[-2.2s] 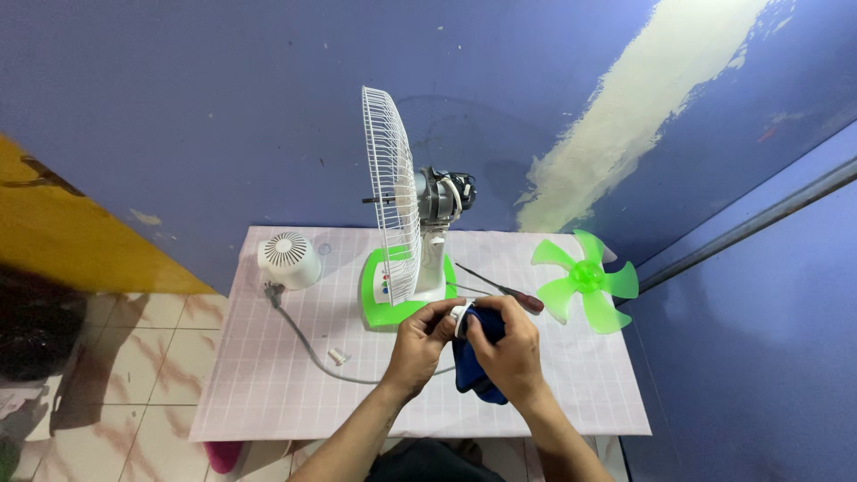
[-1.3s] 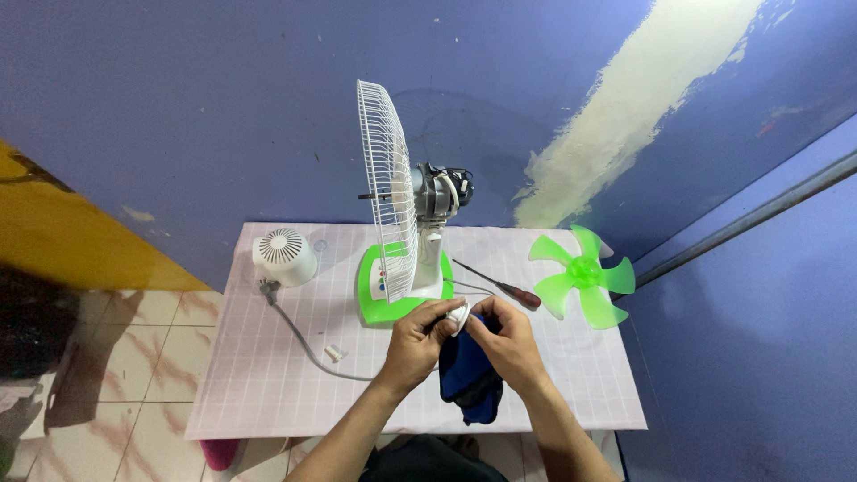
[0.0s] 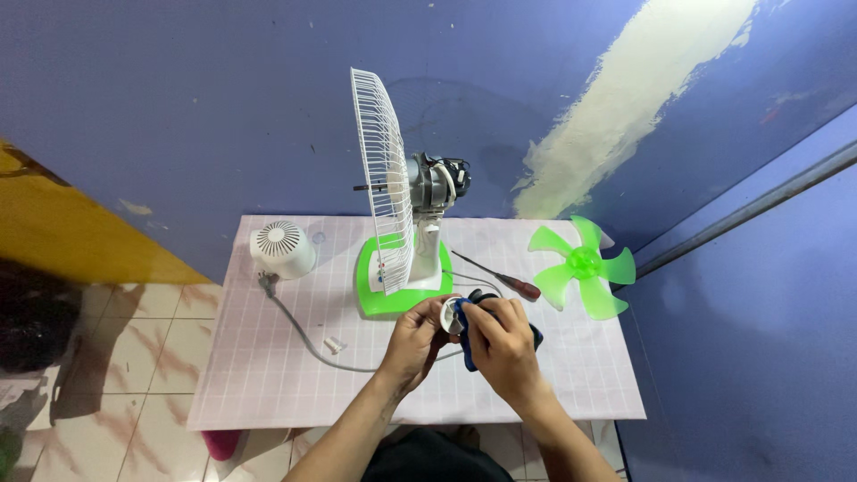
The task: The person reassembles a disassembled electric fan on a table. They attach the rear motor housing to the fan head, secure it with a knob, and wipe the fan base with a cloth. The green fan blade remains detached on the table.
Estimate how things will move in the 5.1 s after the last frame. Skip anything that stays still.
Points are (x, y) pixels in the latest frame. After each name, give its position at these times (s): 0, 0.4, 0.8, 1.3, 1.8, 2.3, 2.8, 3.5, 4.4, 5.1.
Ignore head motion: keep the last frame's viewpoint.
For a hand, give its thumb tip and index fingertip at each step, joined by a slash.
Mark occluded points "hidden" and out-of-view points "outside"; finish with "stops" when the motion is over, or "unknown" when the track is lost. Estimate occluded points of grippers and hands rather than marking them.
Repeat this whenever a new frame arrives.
white round plastic fan cap: (453, 315) (447, 312) (445, 310) (447, 313) (454, 310) (451, 306) (454, 312) (448, 302) (435, 317) hidden
blue cloth: (473, 337) (469, 349) (463, 339) (463, 356) (461, 354) (467, 351) (467, 355) (463, 356) (469, 346) (468, 353)
left hand: (437, 303)/(461, 301) (434, 305)/(451, 295) (432, 301)/(454, 298) (439, 304)/(454, 296) (447, 312)/(455, 298) (444, 310)/(449, 286) (445, 313)/(453, 294) (442, 309)/(444, 288) (421, 311)/(439, 301) (465, 334)/(464, 325)
right hand: (473, 319)/(468, 303) (475, 310)/(471, 301) (463, 312)/(454, 299) (464, 309)/(458, 300) (469, 308)/(464, 298) (478, 311)/(475, 302) (471, 310)/(465, 299) (473, 318)/(465, 308) (493, 317)/(493, 307) (486, 321)/(486, 317)

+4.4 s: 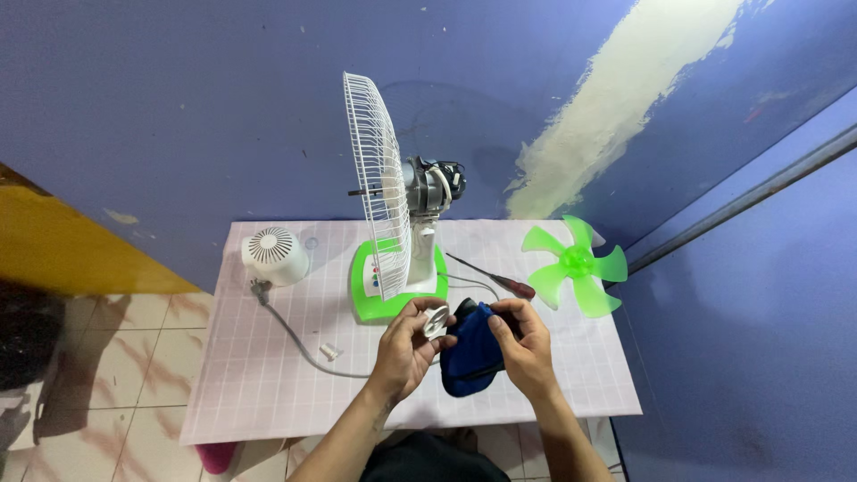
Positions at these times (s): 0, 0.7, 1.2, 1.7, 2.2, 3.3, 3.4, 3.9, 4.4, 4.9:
blue cloth: (470, 349) (469, 357) (471, 340) (451, 339) (452, 345) (446, 353) (446, 350) (447, 364) (469, 325) (467, 358)
left hand: (421, 316)/(439, 305) (467, 338)/(465, 329) (451, 316)/(438, 325) (473, 364)/(468, 363) (436, 334)/(432, 329) (405, 346)/(403, 331) (395, 348)/(395, 334) (399, 337)/(389, 332) (446, 345)/(440, 339) (458, 350)/(446, 328)
right hand: (493, 320)/(493, 309) (487, 324)/(487, 320) (489, 328)/(492, 317) (482, 308)/(472, 309) (470, 323)/(475, 305) (464, 347)/(470, 330) (479, 343)/(480, 328) (472, 350)/(475, 327) (461, 337)/(464, 328) (478, 330)/(482, 322)

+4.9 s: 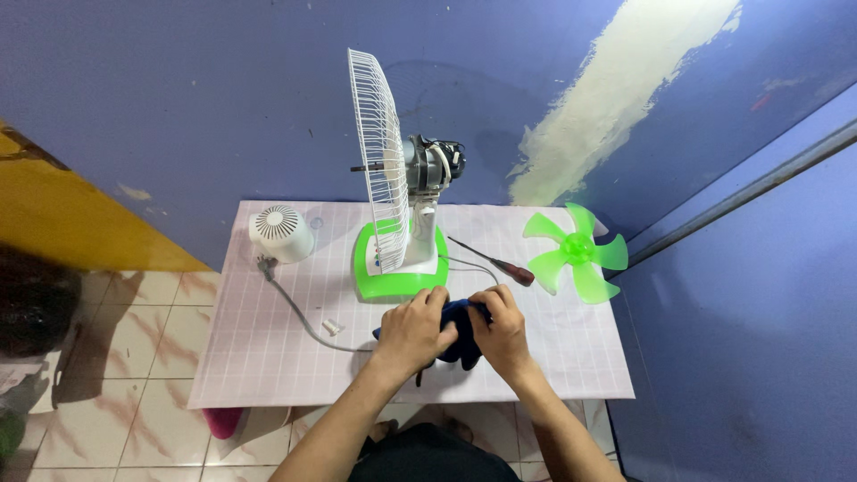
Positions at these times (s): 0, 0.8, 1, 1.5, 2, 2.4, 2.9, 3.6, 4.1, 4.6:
blue cloth: (458, 333) (434, 356) (431, 360) (454, 365) (466, 343) (459, 372) (482, 372) (452, 358) (450, 347) (462, 347)
left hand: (449, 325)/(439, 304) (441, 302)/(430, 297) (443, 305)/(429, 306) (455, 300)/(454, 309) (423, 288)/(440, 287) (426, 292)/(456, 299) (422, 293)/(445, 299) (446, 311)/(456, 290) (451, 319)/(456, 284) (453, 322)/(457, 295)
right hand: (470, 307)/(473, 298) (442, 329)/(450, 310) (442, 328)/(447, 312) (456, 315)/(455, 314) (462, 316)/(470, 308) (453, 315)/(455, 303) (463, 322)/(446, 306) (468, 318)/(450, 296) (461, 313)/(462, 300) (464, 305)/(463, 304)

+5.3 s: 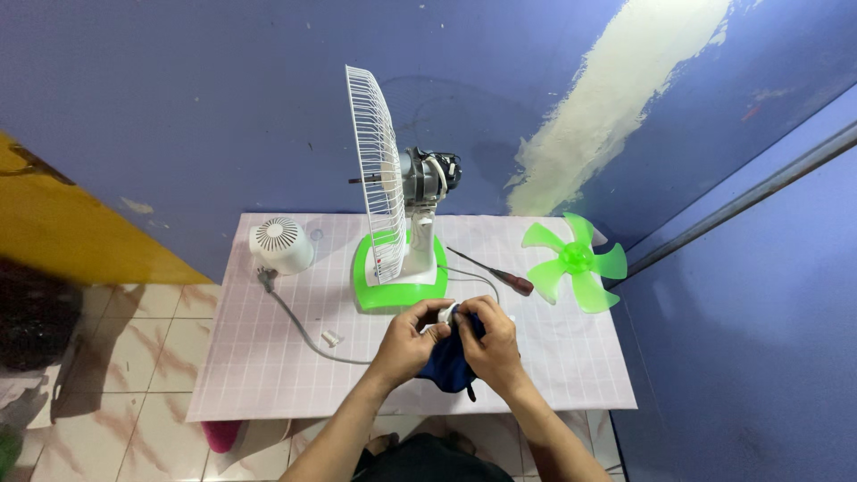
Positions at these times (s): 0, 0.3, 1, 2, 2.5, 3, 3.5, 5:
left hand: (450, 325)/(456, 304) (431, 308)/(445, 299) (436, 309)/(445, 298) (446, 320)/(447, 298) (449, 322)/(448, 296) (453, 328)/(457, 305) (448, 331)/(454, 305) (443, 319)/(447, 297)

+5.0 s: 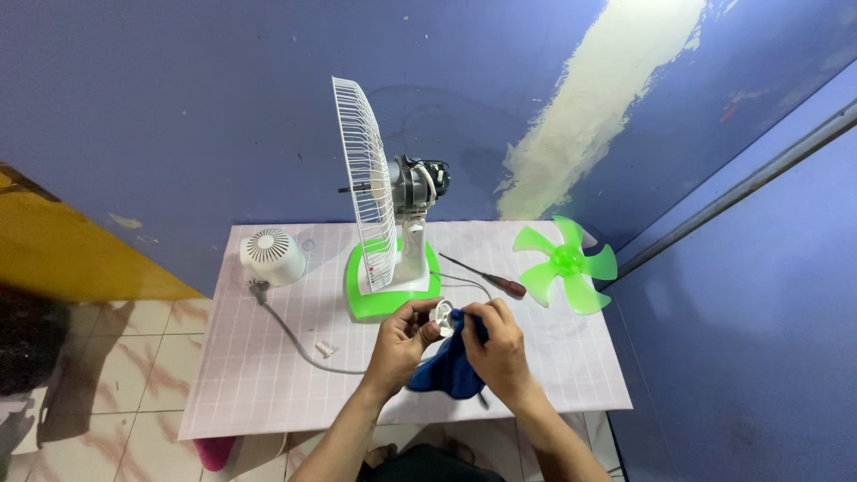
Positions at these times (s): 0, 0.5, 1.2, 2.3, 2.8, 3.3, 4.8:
blue cloth: (450, 364) (450, 369) (457, 360) (456, 366) (448, 355) (458, 344) (452, 366)
left hand: (441, 324)/(444, 303) (450, 325)/(452, 306) (451, 329)/(443, 298) (448, 318)/(451, 300) (438, 305)/(436, 286) (442, 313)/(433, 299) (440, 306)/(437, 278)

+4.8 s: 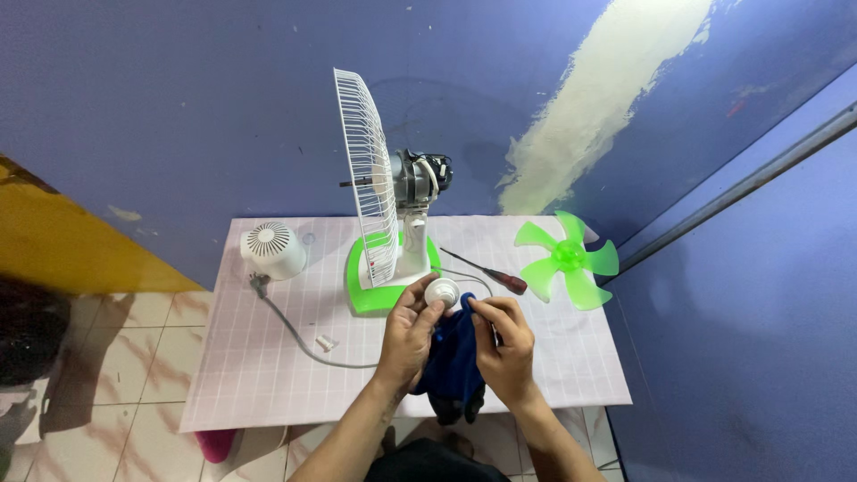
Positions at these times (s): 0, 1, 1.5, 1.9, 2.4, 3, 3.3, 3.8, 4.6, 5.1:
white round plastic fan cap: (442, 295) (438, 302) (441, 304) (438, 304) (435, 291) (439, 289) (442, 293) (441, 294) (448, 306) (466, 303)
blue cloth: (453, 360) (446, 356) (451, 351) (450, 346) (442, 348) (444, 337) (454, 354) (455, 340) (454, 359) (471, 364)
left hand: (441, 300)/(439, 272) (441, 312)/(435, 288) (443, 316)/(440, 294) (444, 316)/(431, 295) (432, 304)/(417, 271) (436, 301)/(421, 274) (445, 303)/(439, 276) (445, 309)/(437, 285) (450, 318)/(442, 292) (467, 316)/(459, 284)
right hand: (476, 314)/(472, 299) (462, 319)/(454, 303) (468, 315)/(456, 303) (468, 313)/(459, 301) (457, 324)/(450, 311) (456, 330)/(445, 311) (476, 303)/(470, 289) (478, 310)/(472, 296) (465, 332)/(465, 317) (499, 328)/(513, 317)

